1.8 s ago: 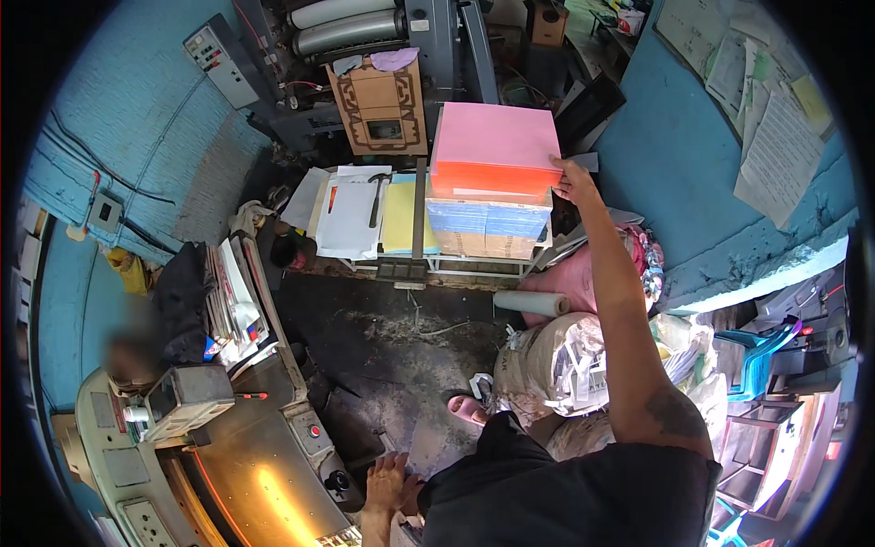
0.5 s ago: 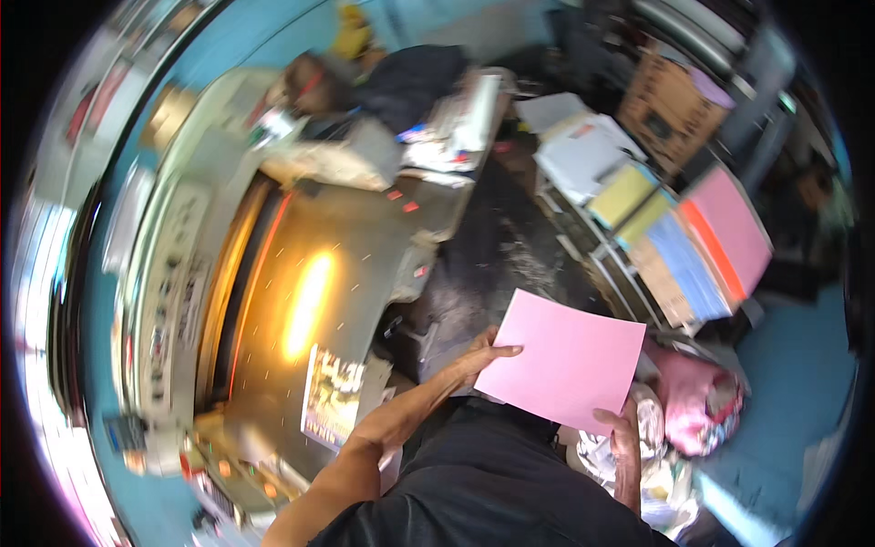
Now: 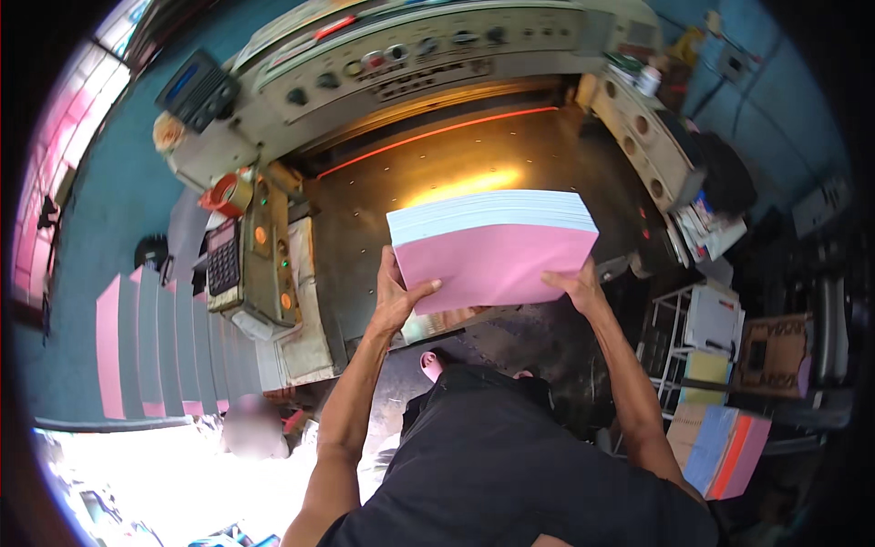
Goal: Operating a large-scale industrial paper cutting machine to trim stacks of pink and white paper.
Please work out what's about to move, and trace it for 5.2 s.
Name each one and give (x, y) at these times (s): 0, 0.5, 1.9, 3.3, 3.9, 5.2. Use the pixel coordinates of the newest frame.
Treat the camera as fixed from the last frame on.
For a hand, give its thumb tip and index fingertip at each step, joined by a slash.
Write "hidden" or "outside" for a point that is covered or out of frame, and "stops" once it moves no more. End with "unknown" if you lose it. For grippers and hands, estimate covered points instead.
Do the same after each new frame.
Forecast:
pink-topped paper stack: (492, 252) (439, 259) (407, 182) (410, 222) (381, 169) hidden
SINAG magazine: (440, 323) (440, 323) (440, 323) (440, 323) (452, 275) hidden
left hand: (442, 282)/(416, 249) (402, 293)/(384, 267) (383, 194)/(359, 176) (413, 195)/(410, 190) (428, 276)/(429, 254) (385, 180)/(382, 176)
right hand: (544, 275)/(549, 248) (481, 269)/(485, 253) (443, 194)/(447, 164) (425, 246)/(430, 243) (390, 174)/(398, 180) (404, 155)/(406, 159)

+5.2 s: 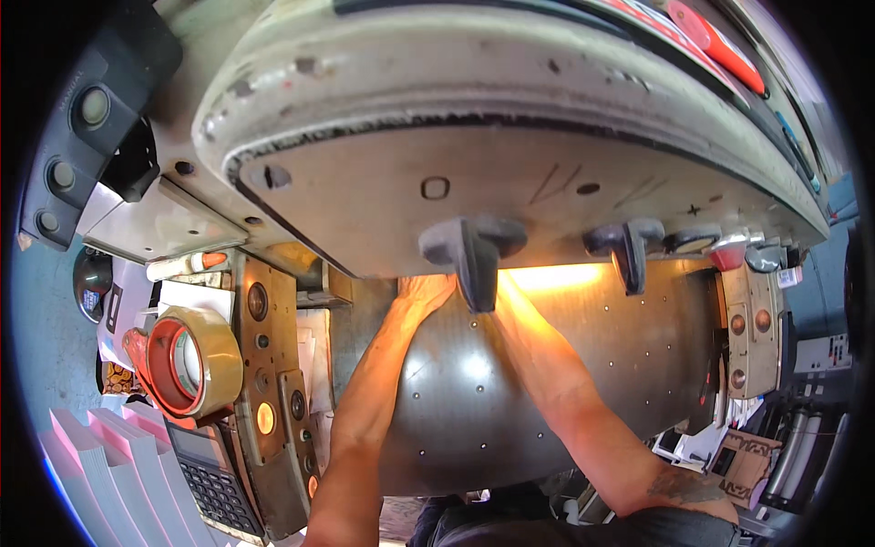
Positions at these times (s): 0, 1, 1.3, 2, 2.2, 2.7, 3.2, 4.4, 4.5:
left hand: (454, 264)/(447, 251) (458, 239)/(450, 216) (462, 237)/(456, 220) (460, 248)/(456, 225) (459, 251)/(450, 223) (462, 255)/(452, 227) (468, 242)/(463, 224) (395, 225)/(379, 210) (398, 223)/(381, 210)
right hand: (490, 232)/(485, 232) (471, 198)/(469, 194) unknown

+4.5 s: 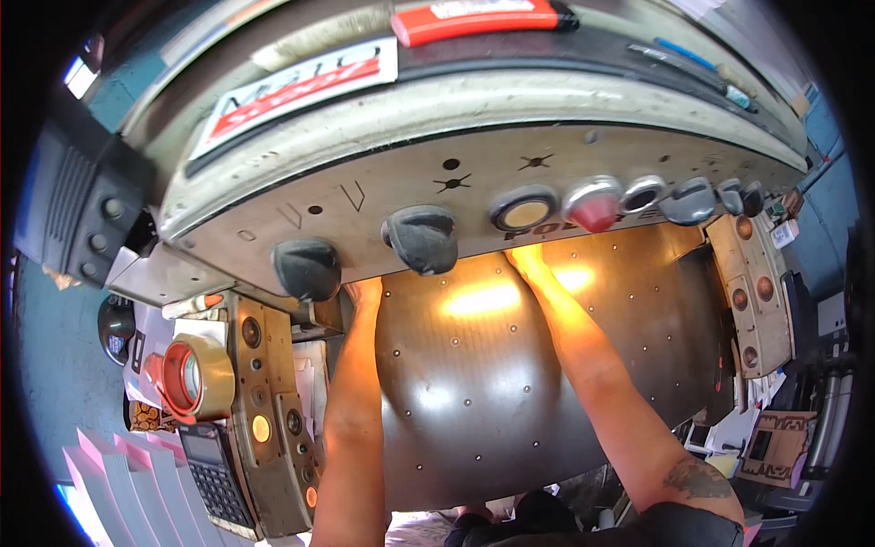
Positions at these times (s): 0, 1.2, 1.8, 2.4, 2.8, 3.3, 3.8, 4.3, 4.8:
left hand: (384, 257)/(366, 247) (463, 228)/(436, 240) (461, 230)/(437, 242) (463, 230)/(439, 241) (457, 227)/(434, 238) (468, 240)/(438, 236) (433, 514)/(429, 473) (423, 509)/(424, 472) unknown

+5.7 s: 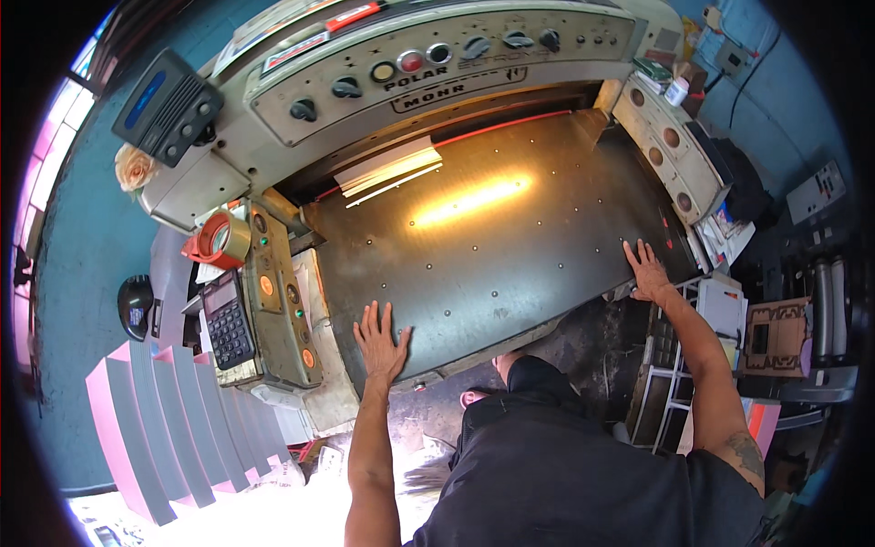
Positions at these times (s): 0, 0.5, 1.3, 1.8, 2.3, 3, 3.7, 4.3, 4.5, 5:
bunch of white paper trimmings: (391, 174) (391, 174) (382, 190) (409, 250) (500, 295) outside outside hidden hidden hidden
right hand: (638, 293)/(628, 240) (455, 210)/(441, 175) (411, 201)/(404, 175) (446, 269)/(446, 260) (519, 330)/(532, 323) (572, 537)/(570, 537) (560, 545)/outside (561, 366)/(577, 349) (546, 303)/(557, 281) (528, 262)/(541, 234)

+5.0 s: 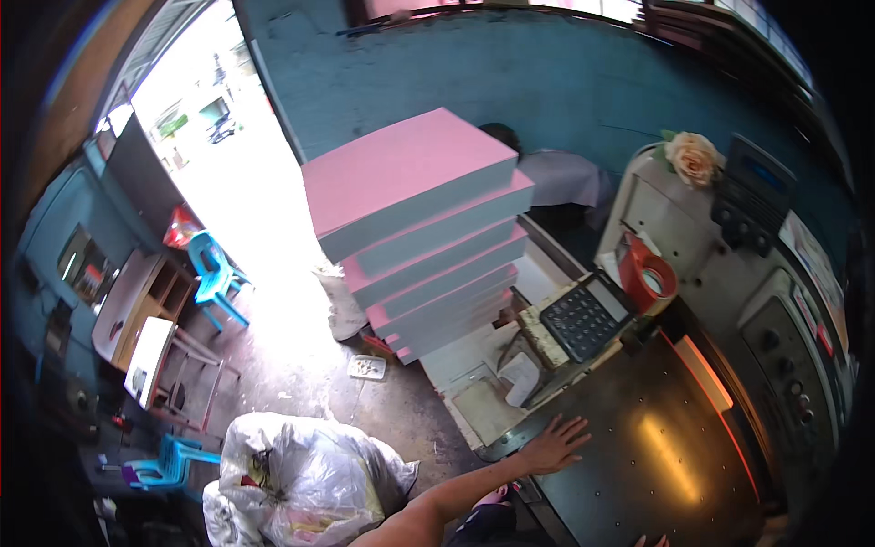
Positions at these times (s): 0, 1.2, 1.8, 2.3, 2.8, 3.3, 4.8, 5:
pink-topped paper stack: (703, 373) (690, 379) (686, 384) (632, 460) (588, 491) (591, 496) (616, 499) (628, 522)
left hand: (578, 458)/(589, 433) (675, 347)/(664, 336) (677, 354)/(667, 346) (586, 455)/(575, 444) (537, 486)/(520, 472) (565, 536)/(555, 544) (570, 458)/(567, 457) (565, 486)/(562, 490)
right hand: (644, 536)/(667, 535) (711, 435)/(721, 443) (717, 405)/(720, 410) (631, 515)/(640, 516) outside outside (631, 538)/(631, 530) outside/(658, 542)

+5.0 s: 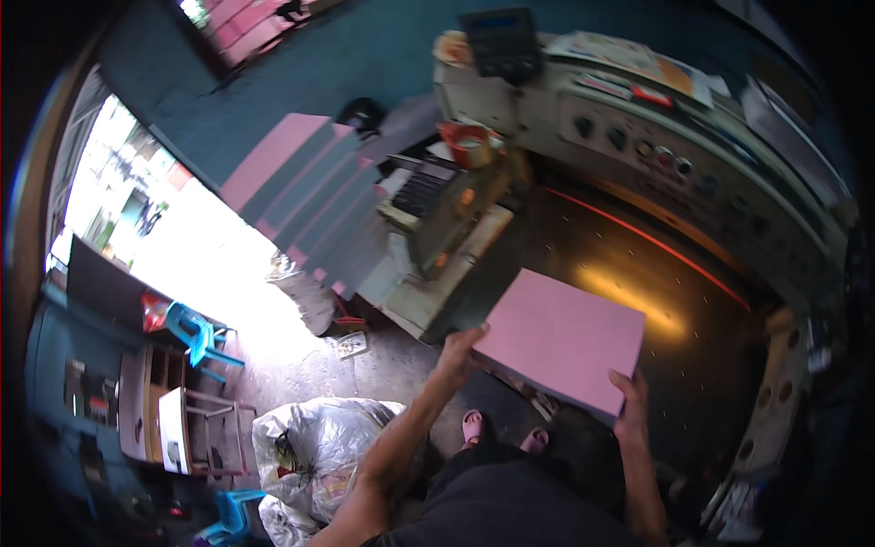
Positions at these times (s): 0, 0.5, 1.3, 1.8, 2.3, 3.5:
pink-topped paper stack: (562, 339) (292, 207) (255, 150) (243, 156) (237, 154) hidden
left hand: (483, 325)/(493, 336) (235, 289)/(265, 274) (230, 179)/(257, 191) (229, 175)/(247, 184) (251, 195)/(240, 171) outside
right hand: (613, 374)/(617, 356) (453, 104)/(446, 132) (324, 92)/(333, 101) (324, 91)/(333, 101) (337, 91)/(348, 58) outside

